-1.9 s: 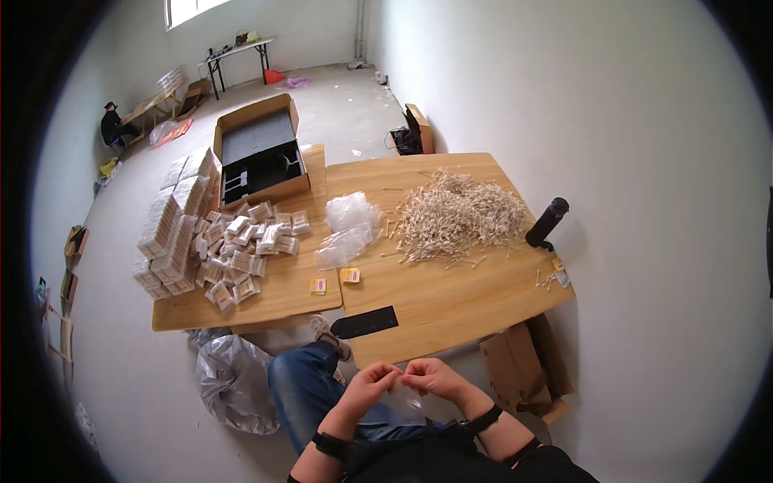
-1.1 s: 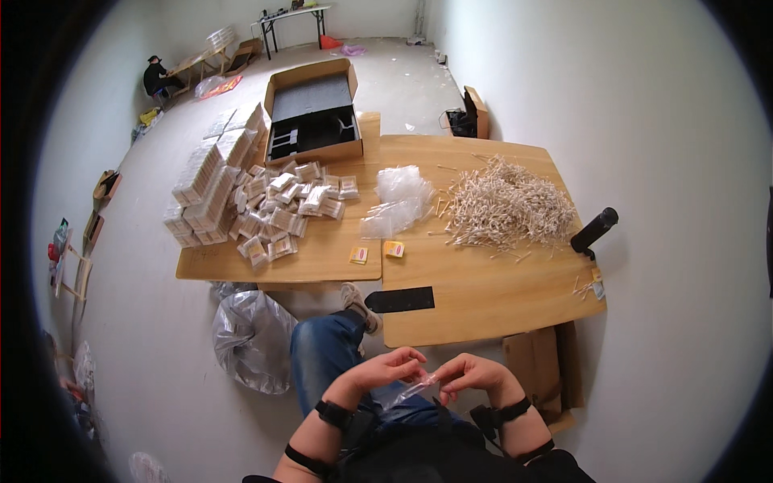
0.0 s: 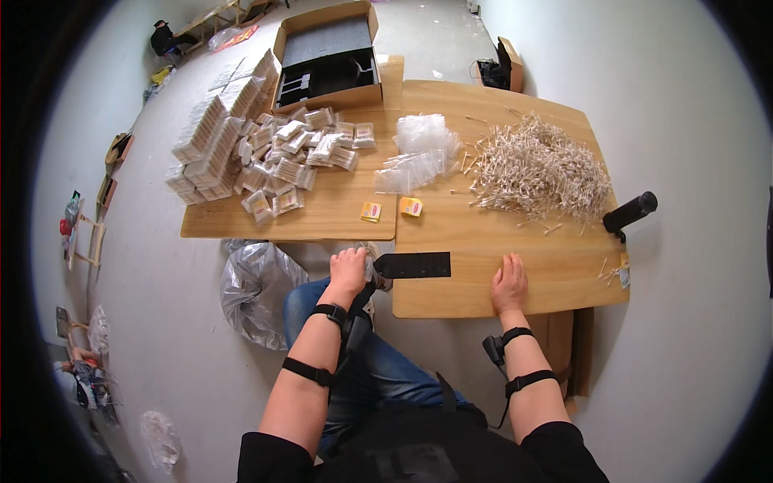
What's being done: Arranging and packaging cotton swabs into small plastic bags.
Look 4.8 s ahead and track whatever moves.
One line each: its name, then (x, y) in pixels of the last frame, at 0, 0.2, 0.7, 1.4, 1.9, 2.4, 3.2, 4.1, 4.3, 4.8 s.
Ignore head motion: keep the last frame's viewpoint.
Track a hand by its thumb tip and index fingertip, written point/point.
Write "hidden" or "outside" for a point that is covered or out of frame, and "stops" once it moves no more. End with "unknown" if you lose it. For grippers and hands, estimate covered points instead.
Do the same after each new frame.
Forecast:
small clear plastic zip bag: (364, 256) (372, 263) (376, 258) (397, 268) stops
small bunch of cotton swabs: hidden hidden hidden hidden hidden (496, 220) (492, 240) stops
left hand: (366, 277)/(362, 258) (373, 275)/(370, 257) (397, 275)/(404, 250) (450, 284)/(447, 256) (465, 289)/(462, 266) (461, 293)/(459, 268) (460, 294)/(457, 283) (416, 372)/(411, 350) (427, 390)/(427, 374) (392, 409)/(390, 396)
right hand: (500, 271)/(507, 256) (500, 272)/(507, 257) (499, 272)/(506, 257) (497, 272)/(505, 257) (546, 244)/(561, 230) (487, 236)/(500, 221) (496, 272)/(501, 259) (499, 308)/(500, 302) (528, 329)/(520, 323) (538, 338)/(543, 330)

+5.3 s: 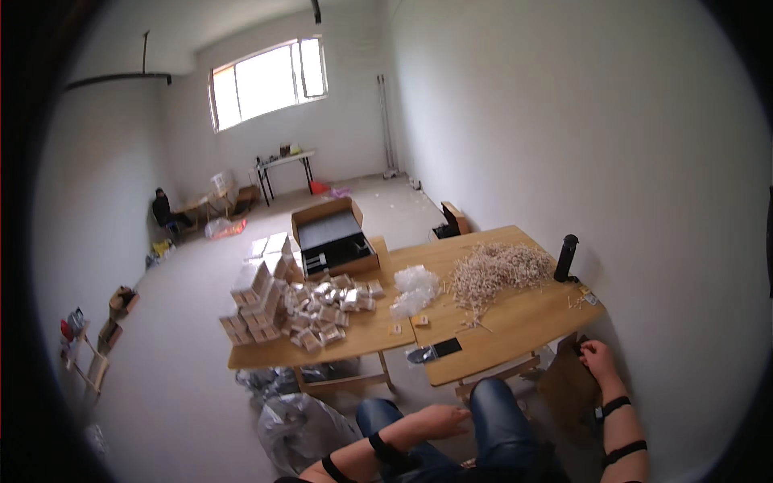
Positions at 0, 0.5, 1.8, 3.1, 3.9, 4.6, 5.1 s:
small bunch of cotton swabs: (473, 322) (473, 322) (473, 322) (473, 322) (471, 337) stops
left hand: (465, 431)/(468, 415) (473, 394)/(469, 372) (397, 408)/(418, 402) (459, 346)/(454, 336) (468, 348)/(466, 340) (463, 341)/(459, 334) (463, 344)/(461, 341)
right hand: (584, 349)/(582, 348) (522, 323)/(517, 319) (517, 343)/(504, 341) (489, 343)/(492, 336) (480, 341)/(478, 340) (481, 335)/(484, 333) (477, 336)/(476, 330)

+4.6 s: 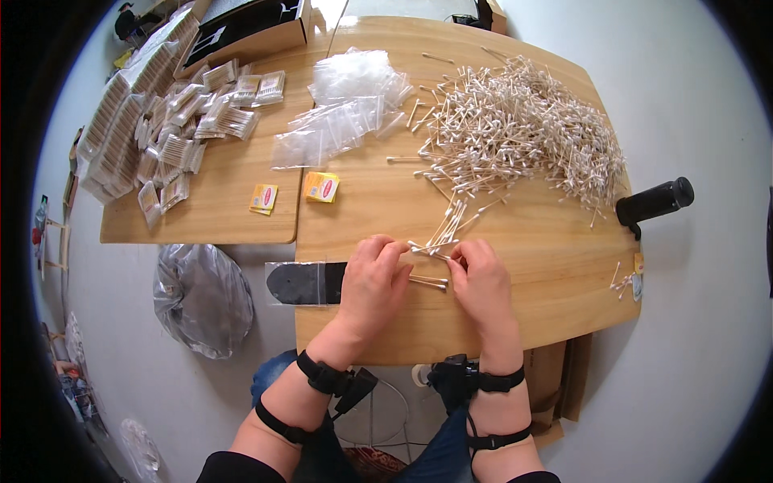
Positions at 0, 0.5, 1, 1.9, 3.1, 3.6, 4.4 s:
left hand: (409, 266)/(404, 250) (406, 269)/(403, 264) (409, 276)/(406, 273) (415, 277)/(408, 277) (405, 264)/(405, 259) (407, 265)/(413, 252) (416, 277)/(414, 270)
right hand: (453, 262)/(460, 259) (442, 264)/(445, 253) (472, 252)/(479, 250) (478, 257)/(483, 255) (446, 269)/(453, 268) (456, 269)/(461, 264) (496, 239)/(497, 236)

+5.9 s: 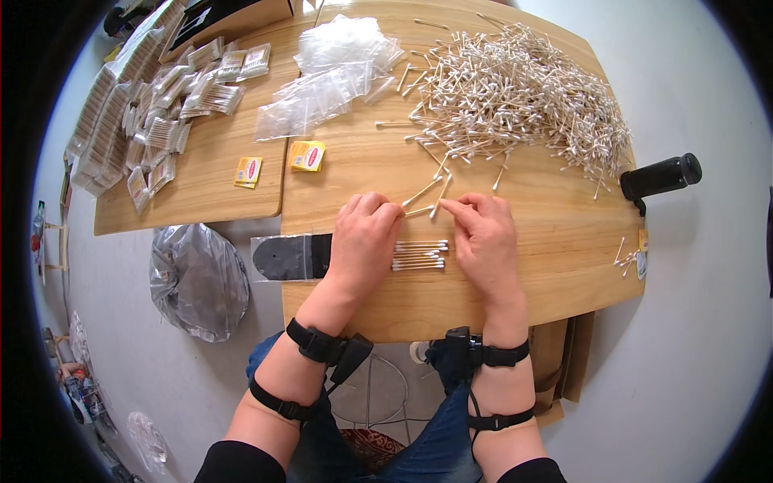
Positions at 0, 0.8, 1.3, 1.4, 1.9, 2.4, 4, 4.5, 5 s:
left hand: (397, 219)/(398, 213) (404, 210)/(405, 199) (399, 211)/(405, 208) (396, 215)/(403, 213) (395, 230)/(404, 215) (369, 220)/(392, 195) (416, 254)/(413, 212) unknown
right hand: (458, 219)/(451, 210) (464, 222)/(460, 218) (505, 233)/(487, 212) (499, 232)/(485, 217) (469, 224)/(469, 221) (444, 227)/(442, 205) (449, 259)/(445, 274) (450, 257)/(446, 271) (451, 252)/(444, 264)

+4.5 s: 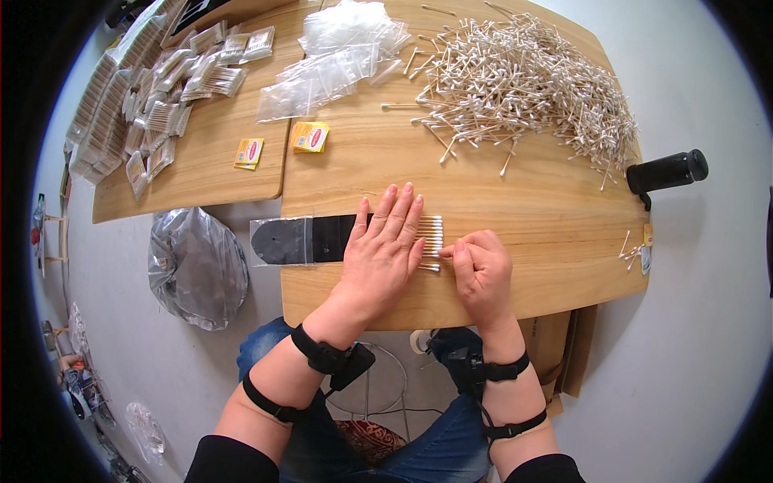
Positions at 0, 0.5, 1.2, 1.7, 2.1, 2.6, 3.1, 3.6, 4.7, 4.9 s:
small clear plastic zip bag: (281, 240) (281, 240) (281, 240) (281, 240) (281, 240) (281, 240) (281, 240) (266, 236) (257, 238) (258, 241)
small bunch of cotton swabs: (418, 242) (418, 243) (418, 243) (418, 243) (418, 243) (422, 243) (426, 242) (388, 238) (334, 235) (320, 237)
right hand: (456, 244)/(451, 258) (457, 239)/(449, 251) (456, 232)/(450, 242) (455, 227)/(448, 234) (453, 222)/(447, 226) (440, 225)/(438, 221) (431, 267)/(437, 218) (399, 259)/(402, 212) (335, 257)/(335, 210) (334, 267)/(341, 210)

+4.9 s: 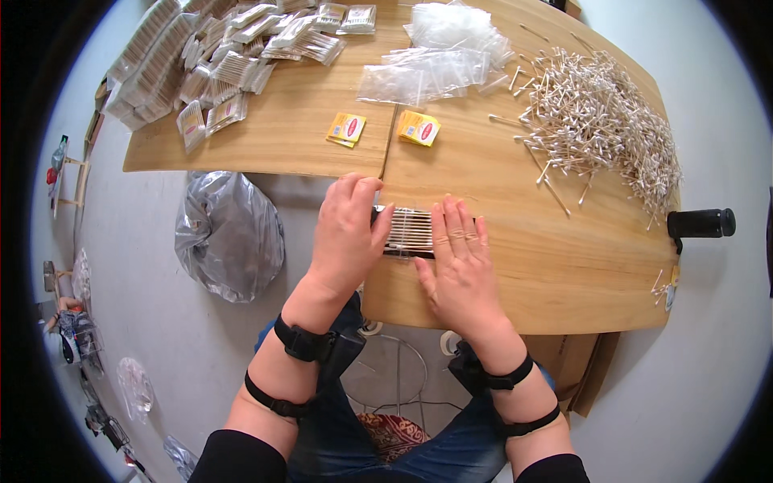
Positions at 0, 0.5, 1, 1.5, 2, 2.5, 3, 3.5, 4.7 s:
small clear plastic zip bag: (367, 226) (365, 226) (365, 226) (365, 226) (365, 226) (368, 229) (383, 230) (389, 229) (378, 233)
small bunch of cotton swabs: (409, 231) (413, 233) (413, 233) (414, 233) (414, 232) (407, 232) (400, 232) (398, 230) (392, 235)
left hand: (388, 207)/(378, 186) (407, 228)/(394, 179) (417, 235)/(411, 179) (416, 239)/(412, 188) (428, 264)/(427, 208) (366, 195)/(357, 193) (376, 197)/(370, 195) (376, 195)/(372, 193) (506, 278)/(515, 235)
right hand: (419, 262)/(439, 209) (414, 279)/(437, 221) (418, 287)/(440, 231) (422, 293)/(443, 237) (426, 283)/(447, 229) (412, 267)/(439, 205) (383, 281)/(417, 218) (386, 269)/(429, 210) (662, 165)/(682, 162)

